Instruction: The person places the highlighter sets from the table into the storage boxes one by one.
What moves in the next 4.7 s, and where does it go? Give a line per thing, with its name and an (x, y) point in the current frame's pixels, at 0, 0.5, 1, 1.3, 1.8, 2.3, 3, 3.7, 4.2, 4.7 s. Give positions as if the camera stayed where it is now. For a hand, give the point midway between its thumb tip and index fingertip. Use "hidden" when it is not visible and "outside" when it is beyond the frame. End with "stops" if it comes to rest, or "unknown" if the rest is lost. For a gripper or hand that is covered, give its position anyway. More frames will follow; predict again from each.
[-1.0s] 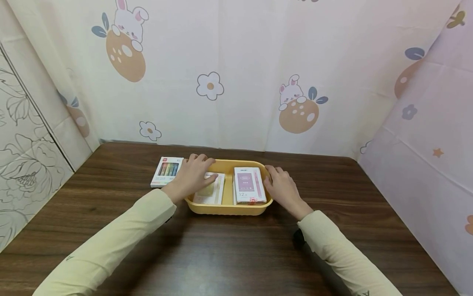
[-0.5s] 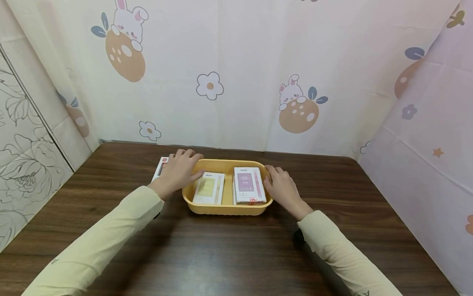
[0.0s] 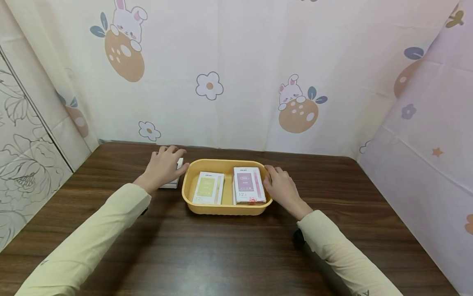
white box of multicolored highlighters: (168, 173) (168, 173) (168, 173) (168, 172) (168, 172) (168, 172) (166, 171) (167, 162) (173, 157) (181, 158)
left hand: (192, 159) (185, 165) (185, 169) (186, 170) (186, 171) (185, 171) (184, 171) (184, 163) (190, 160) (199, 163)

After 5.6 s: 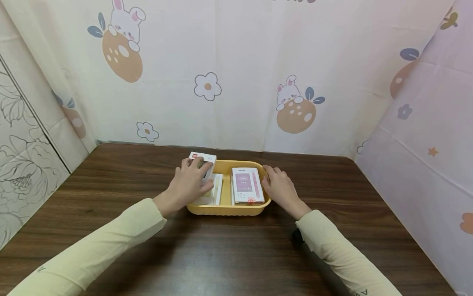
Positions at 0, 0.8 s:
white box of multicolored highlighters: (200, 167) (208, 177)
left hand: (218, 173) (226, 181)

